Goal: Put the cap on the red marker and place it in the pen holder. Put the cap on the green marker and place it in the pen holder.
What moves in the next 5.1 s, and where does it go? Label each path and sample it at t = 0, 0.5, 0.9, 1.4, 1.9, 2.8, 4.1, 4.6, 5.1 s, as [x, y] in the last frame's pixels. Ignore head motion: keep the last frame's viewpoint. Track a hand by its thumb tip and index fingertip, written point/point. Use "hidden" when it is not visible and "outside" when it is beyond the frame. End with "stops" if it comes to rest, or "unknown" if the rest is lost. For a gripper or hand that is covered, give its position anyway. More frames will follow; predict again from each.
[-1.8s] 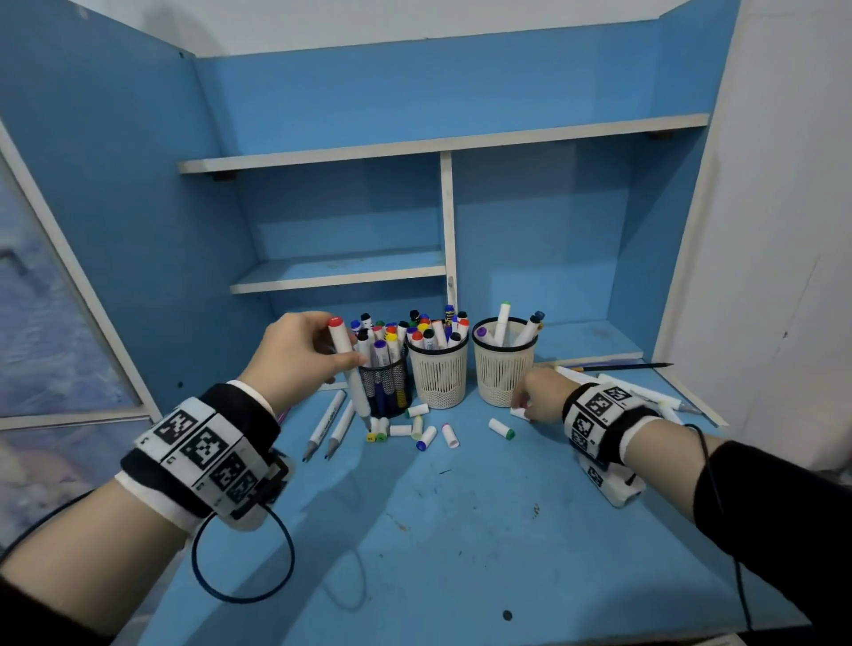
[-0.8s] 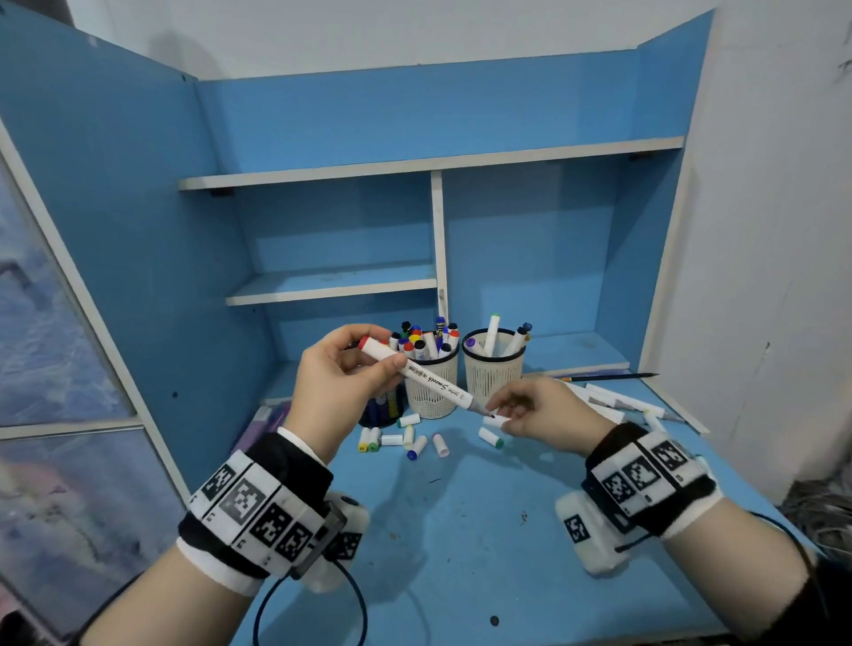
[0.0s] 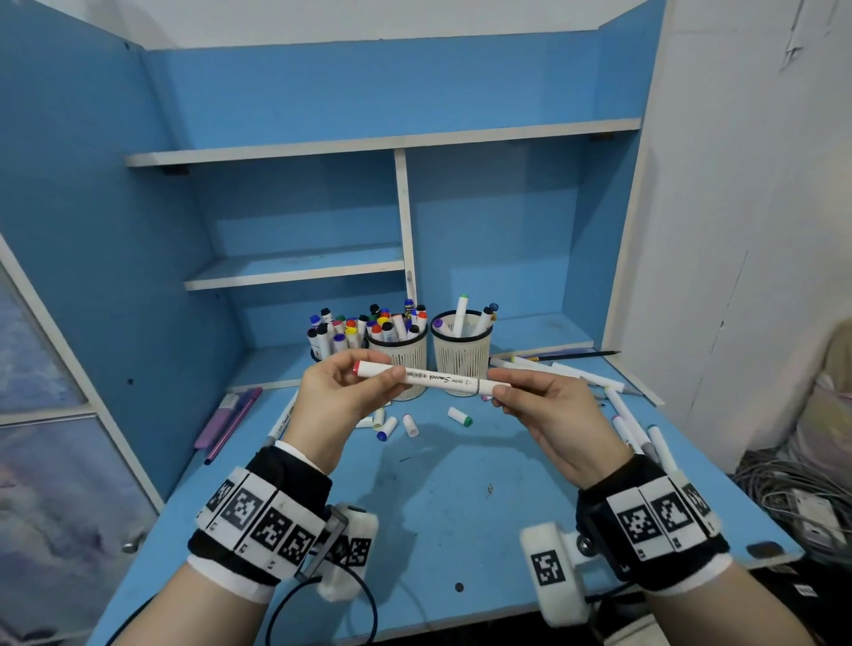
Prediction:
white marker with red end: [419, 378] [417, 386] [398, 346] [462, 305] [500, 265] hidden [476, 321] stops
red marker cap: [494, 389] [492, 386] [459, 389] [466, 348] [472, 310] hidden hidden hidden hidden
white marker with green end: [282, 418] [282, 418] [282, 418] [282, 418] [294, 403] [259, 367] [273, 354] [301, 363] [338, 365]
green marker cap: [459, 417] [459, 417] [459, 417] [459, 417] [459, 417] [459, 417] [453, 415] [428, 403] [446, 376]
left hand: [397, 373]/[391, 362] [404, 386]/[408, 376] [396, 340]/[375, 310] [355, 370]/[340, 357] [302, 417]/[294, 398] [264, 382]/[262, 375] [279, 350]/[261, 329] [302, 362]/[279, 354] [332, 363]/[322, 355]
right hand: [493, 392]/[488, 375] [491, 386]/[488, 368] [458, 390]/[446, 374] [458, 332]/[461, 309] [495, 279]/[528, 192] [475, 306]/[465, 296] [459, 421]/[447, 412] [439, 409]/[427, 393] [459, 382]/[444, 365]

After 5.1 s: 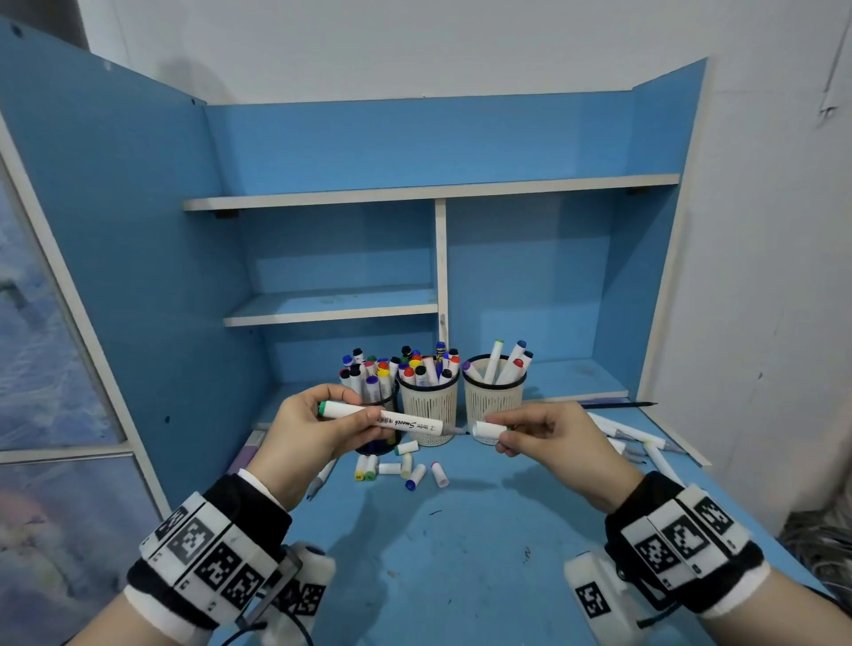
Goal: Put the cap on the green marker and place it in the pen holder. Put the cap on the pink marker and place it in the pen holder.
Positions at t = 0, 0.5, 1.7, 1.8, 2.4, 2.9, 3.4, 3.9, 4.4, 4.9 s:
white marker with green end: [383, 418] [428, 434] [462, 379] [479, 362] [531, 315] [535, 324] [532, 346] [502, 371] stops
green marker cap: [489, 432] [510, 439] [495, 426] [507, 409] [502, 374] [504, 371] hidden hidden hidden hidden
white marker with light pink end: [321, 478] [321, 478] [321, 478] [321, 478] [334, 452] [330, 523] [357, 520] [377, 465] [371, 451] [357, 454]
left hand: [372, 412]/[363, 404] [417, 446]/[427, 429] [384, 440]/[373, 432] [358, 453]/[358, 446] [315, 473]/[318, 461] [309, 539]/[313, 522] [380, 512]/[377, 500] [374, 442]/[378, 430] [353, 432]/[347, 417] [342, 435]/[338, 420]
right hand: [499, 436]/[485, 418] [514, 455]/[507, 426] [477, 424]/[474, 421] [488, 404]/[483, 392] [511, 326]/[519, 316] [523, 336]/[564, 276] [537, 344]/[539, 316] [512, 377]/[494, 359] [544, 423]/[521, 428] [520, 460]/[512, 458]

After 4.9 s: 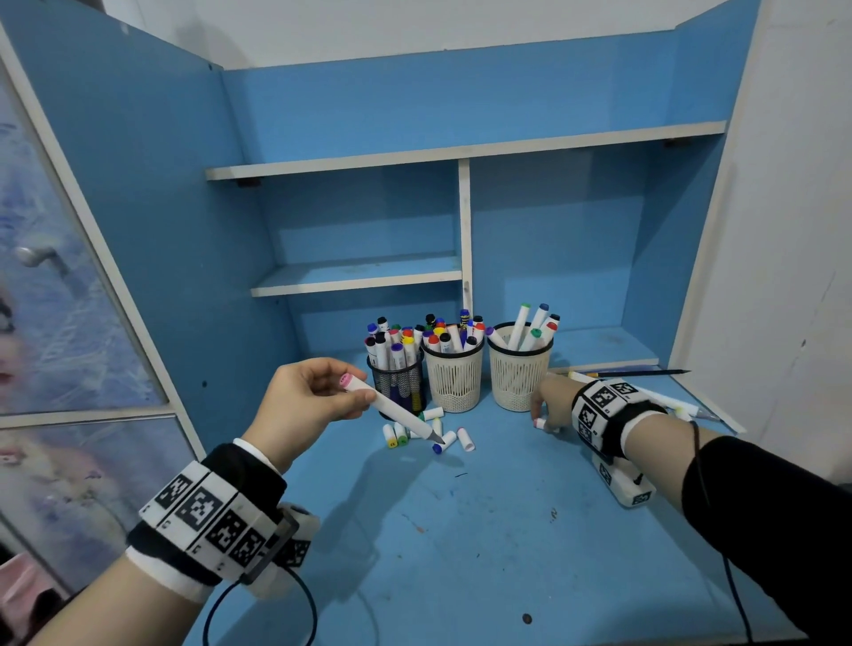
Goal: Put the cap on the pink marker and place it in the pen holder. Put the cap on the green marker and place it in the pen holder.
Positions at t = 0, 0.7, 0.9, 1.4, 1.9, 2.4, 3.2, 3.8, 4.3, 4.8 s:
white marker with light pink end: [390, 408] [390, 411] [391, 413] [400, 416] [439, 404] [514, 422] [586, 448] [565, 351] [514, 305] [515, 319]
light pink marker cap: [465, 440] [469, 435] [470, 433] [501, 431] [552, 407] [638, 429] [717, 466] [645, 405] hidden hidden
pink marker cap: [542, 424] [463, 431] [464, 439] [497, 441] stops
left hand: [371, 398]/[366, 384] [369, 402]/[365, 388] [370, 403]/[366, 389] [377, 402]/[375, 389] [403, 396]/[400, 386] [466, 413]/[466, 403] [528, 447]/[534, 432] [539, 329]/[532, 309] [514, 280]/[512, 260] [511, 306]/[507, 289]
right hand: [546, 426]/[537, 424] [462, 433]/[469, 427] [470, 442]/[464, 430] [498, 449]/[489, 424] [542, 411]/[544, 390] [622, 424]/[631, 410] [700, 467]/[679, 448] [722, 480]/[719, 469] [761, 538]/[753, 526] [777, 521]/[768, 489]

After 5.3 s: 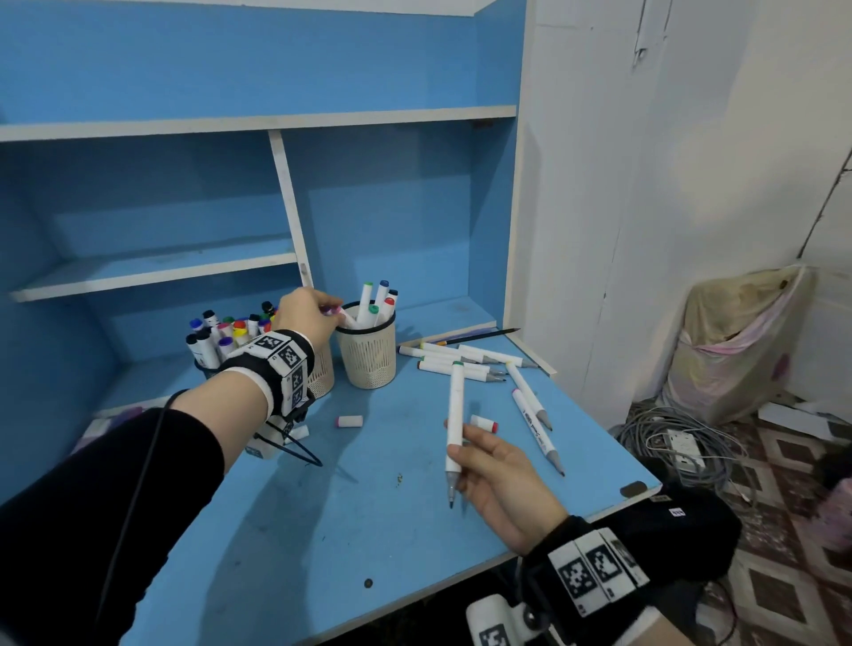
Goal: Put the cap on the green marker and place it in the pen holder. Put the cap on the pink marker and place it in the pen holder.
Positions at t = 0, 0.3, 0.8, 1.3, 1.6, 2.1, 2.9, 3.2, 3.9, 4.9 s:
white marker with dark green end: [455, 426] [420, 430] [406, 427] [404, 425] [402, 425] [400, 426] [428, 416] [434, 408] [420, 412] [374, 370]
dark green marker cap: hidden hidden hidden hidden [291, 406] [295, 411] [326, 452] [344, 448] [349, 441] [418, 429]
left hand: [340, 312]/[337, 301] [317, 325]/[317, 321] [222, 432]/[220, 419] [261, 436]/[265, 414] [291, 408]/[289, 397] [291, 413]/[298, 403] [329, 462]/[330, 449] [344, 458]/[347, 444] [347, 449]/[354, 431] [357, 312]/[355, 299]
right hand: [446, 451]/[440, 428] [410, 446]/[407, 430] [398, 444]/[398, 423] [396, 451]/[398, 421] [396, 454]/[395, 423] [394, 450]/[393, 423] [404, 429]/[418, 406] [409, 429]/[422, 399] [384, 436]/[399, 408] [417, 405]/[407, 385]

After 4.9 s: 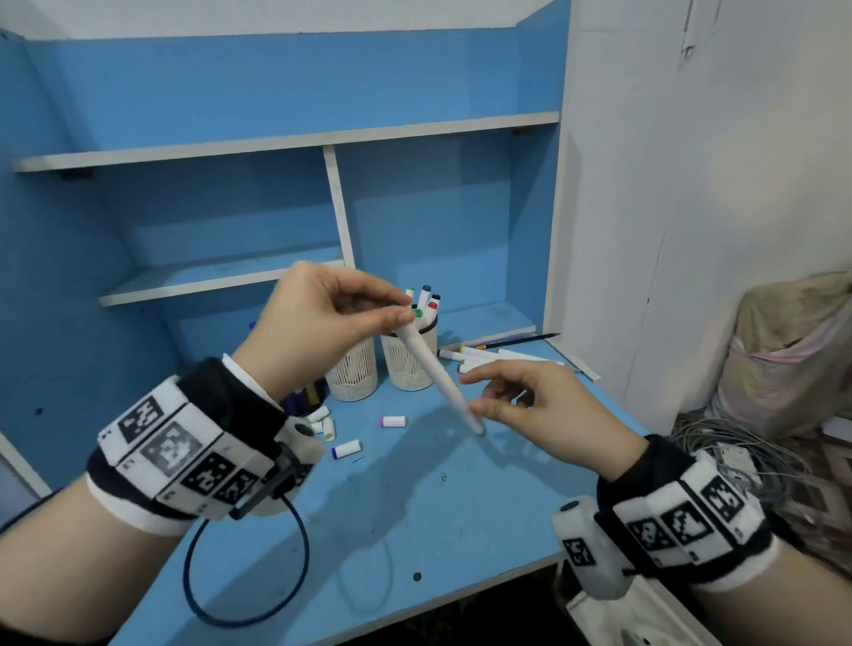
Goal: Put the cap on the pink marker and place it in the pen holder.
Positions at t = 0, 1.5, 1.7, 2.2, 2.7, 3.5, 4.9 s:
pink marker cap: [393, 421] [393, 421] [393, 421] [393, 421] [396, 420] [412, 430] [362, 416]
white marker with dark green end: [433, 368] [406, 314] stops
white marker with pink end: hidden [519, 376] [517, 355] [510, 362] [511, 388] [519, 389] [432, 381]
left hand: [415, 313]/[412, 301] [406, 312]/[401, 301] [391, 337]/[395, 327] [351, 441]/[353, 440] [395, 417]/[402, 402] [414, 438]/[419, 425] [385, 423]/[384, 402]
right hand: [467, 404]/[458, 384] [527, 404]/[519, 378] [521, 388]/[513, 357] [503, 395]/[508, 362] [501, 423]/[507, 391] [499, 424]/[556, 333] [420, 395]/[494, 334]

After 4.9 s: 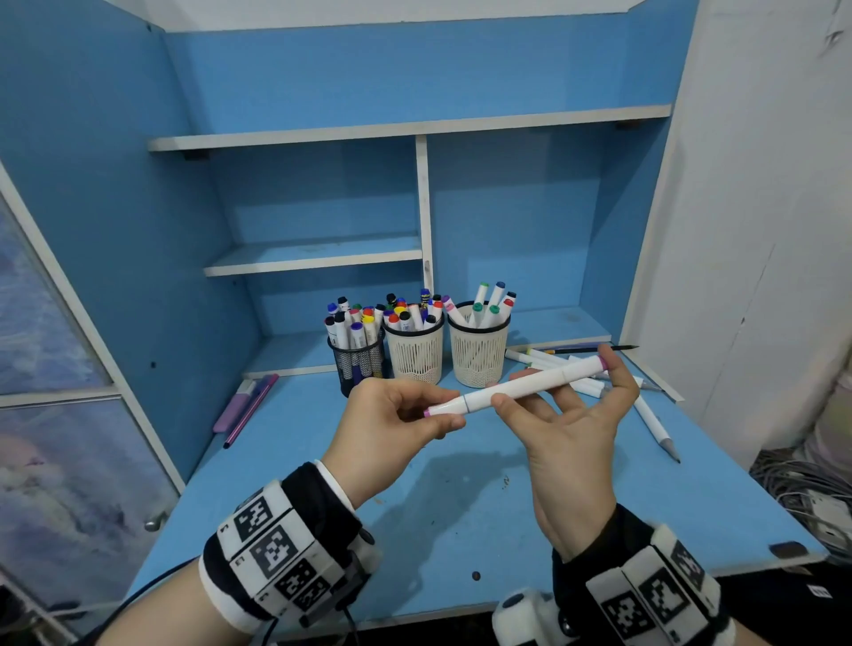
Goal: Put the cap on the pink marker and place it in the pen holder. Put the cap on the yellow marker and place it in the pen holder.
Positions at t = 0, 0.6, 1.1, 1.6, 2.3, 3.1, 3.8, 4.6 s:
pink marker cap: [446, 409] [454, 489] [453, 410] [476, 311] hidden hidden hidden hidden
white marker with pink end: [532, 384] [499, 420] [480, 343] [469, 256] [486, 293] [480, 311] stops
white marker with yellow end: hidden hidden hidden [667, 431] [633, 372] [590, 360] [584, 384] [568, 422]
yellow marker cap: hidden [361, 408] hidden hidden hidden hidden [354, 420] [378, 433]
left hand: [463, 418]/[466, 397] [498, 424]/[502, 405] [480, 343]/[490, 304] [461, 255]/[458, 215] [474, 288]/[475, 273] [382, 414]/[389, 392] [353, 407]/[363, 397] [379, 439]/[375, 427]
right hand: [502, 395]/[589, 341] [518, 387]/[532, 365] [585, 383]/[581, 373] [653, 430]/[663, 426] [630, 384]/[626, 361] [580, 379]/[582, 347] [571, 401]/[576, 371] [556, 435]/[560, 408]

